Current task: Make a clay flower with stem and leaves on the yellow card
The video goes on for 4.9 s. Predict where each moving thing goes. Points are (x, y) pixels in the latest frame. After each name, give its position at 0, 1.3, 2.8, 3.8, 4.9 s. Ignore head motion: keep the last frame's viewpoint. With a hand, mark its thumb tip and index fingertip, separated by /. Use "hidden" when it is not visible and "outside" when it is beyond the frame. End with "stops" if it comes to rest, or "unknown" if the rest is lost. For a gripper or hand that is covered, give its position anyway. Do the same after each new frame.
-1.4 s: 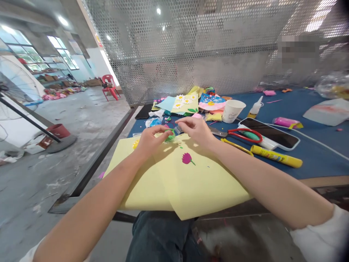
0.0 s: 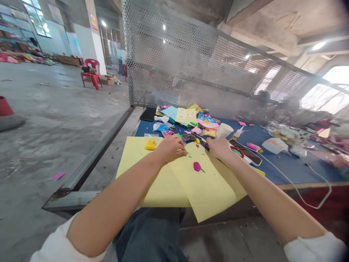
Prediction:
right hand: (214, 148)/(210, 144) (212, 151)/(208, 146) (195, 150)/(194, 150) (192, 152)/(194, 161) (193, 151)/(192, 157)

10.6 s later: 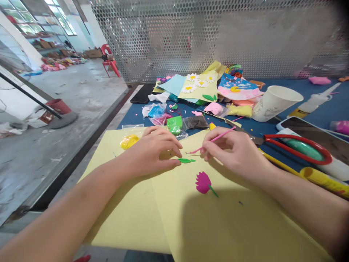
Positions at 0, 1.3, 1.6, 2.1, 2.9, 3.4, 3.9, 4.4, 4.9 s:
pink clay sculpting tool: (214, 140) (215, 144) (215, 141) (212, 147) (209, 149) (212, 145) (212, 154) stops
right hand: (203, 146)/(203, 155) (206, 150)/(205, 156) (205, 146)/(205, 154) (202, 155)/(201, 163) (201, 154)/(200, 164) (203, 153)/(205, 160) (202, 159)/(202, 166) (203, 157)/(202, 163) (202, 158)/(199, 165)

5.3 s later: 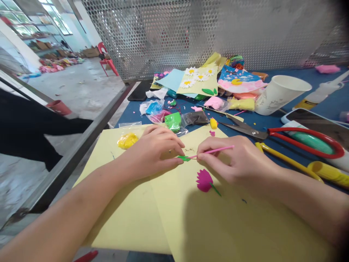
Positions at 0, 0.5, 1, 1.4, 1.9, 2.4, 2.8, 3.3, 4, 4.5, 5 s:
pink clay sculpting tool: (212, 151) (214, 151) (214, 148) (217, 137) (211, 133) (201, 139) (205, 135) (209, 131) (211, 131) (215, 129) (221, 126)
magenta clay flower with green stem: (205, 181) (205, 181) (205, 181) (205, 181) (205, 181) (205, 181) (205, 181) (205, 181) (204, 179) (199, 151) (196, 141)
small green clay leaf: (184, 158) (184, 158) (184, 158) (181, 148) (176, 137) hidden hidden hidden hidden hidden hidden
left hand: (182, 160)/(182, 159) (183, 160)/(182, 160) (187, 160)/(187, 160) (180, 150)/(185, 148) (175, 143)/(181, 139) (178, 143)/(179, 141) (181, 147)/(177, 144) (184, 149)/(192, 150) (202, 180)/(207, 170) (190, 151)/(192, 157) (192, 144)/(194, 127)
right hand: (202, 155)/(199, 162) (202, 155)/(199, 162) (202, 153)/(199, 159) (208, 140)/(204, 146) (207, 135)/(203, 140) (198, 141)/(188, 140) (201, 137)/(191, 136) (204, 131)/(196, 130) (205, 131)/(196, 129) (200, 140)/(199, 138) (200, 133)/(206, 132)

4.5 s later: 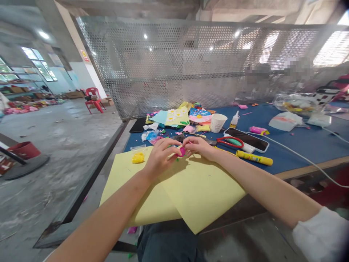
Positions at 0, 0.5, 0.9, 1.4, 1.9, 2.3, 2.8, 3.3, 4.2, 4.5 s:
pink clay sculpting tool: (190, 142) (191, 139) (192, 140) (192, 140) (192, 141) (192, 141) (191, 144) (188, 145) (187, 147) (187, 149)
left hand: (179, 152)/(180, 155) (179, 150)/(179, 142) (182, 151)/(181, 145) (180, 150)/(180, 148) (181, 150)/(179, 150) (179, 149)/(178, 148) (178, 150)/(178, 150) (179, 151)/(180, 148) (179, 151)/(181, 149) (180, 153)/(181, 153)
right hand: (183, 147)/(183, 148) (182, 144)/(185, 143) (183, 145)/(183, 143) (184, 145)/(183, 142) (183, 146)/(183, 143) (183, 147)/(182, 143) (183, 148)/(182, 145) (181, 153)/(177, 146) (181, 154)/(176, 147) (182, 156)/(175, 148)

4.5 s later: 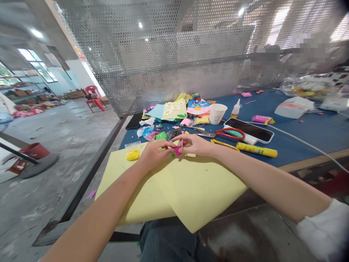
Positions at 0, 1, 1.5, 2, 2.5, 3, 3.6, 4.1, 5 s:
pink clay sculpting tool: (182, 144) (186, 136) (185, 138) (184, 142) (183, 145) (182, 149) (179, 149) (182, 150) (187, 143)
magenta clay flower with green stem: (177, 151) (175, 144) (175, 145) (176, 143) (174, 149) stops
left hand: (175, 149)/(176, 149) (174, 147)/(174, 136) (177, 147)/(176, 141) (173, 145)/(174, 141) (171, 149)/(172, 147) (171, 148)/(171, 148) (171, 148)/(171, 148) (171, 149)/(171, 148) (176, 156)/(176, 156)
right hand: (177, 152)/(170, 143) (179, 144)/(177, 141) (176, 146)/(176, 143) (183, 127)/(181, 136) (180, 135)/(179, 150) (180, 141)/(181, 154) (182, 141)/(182, 153) (183, 139)/(183, 151) (186, 129)/(185, 145)

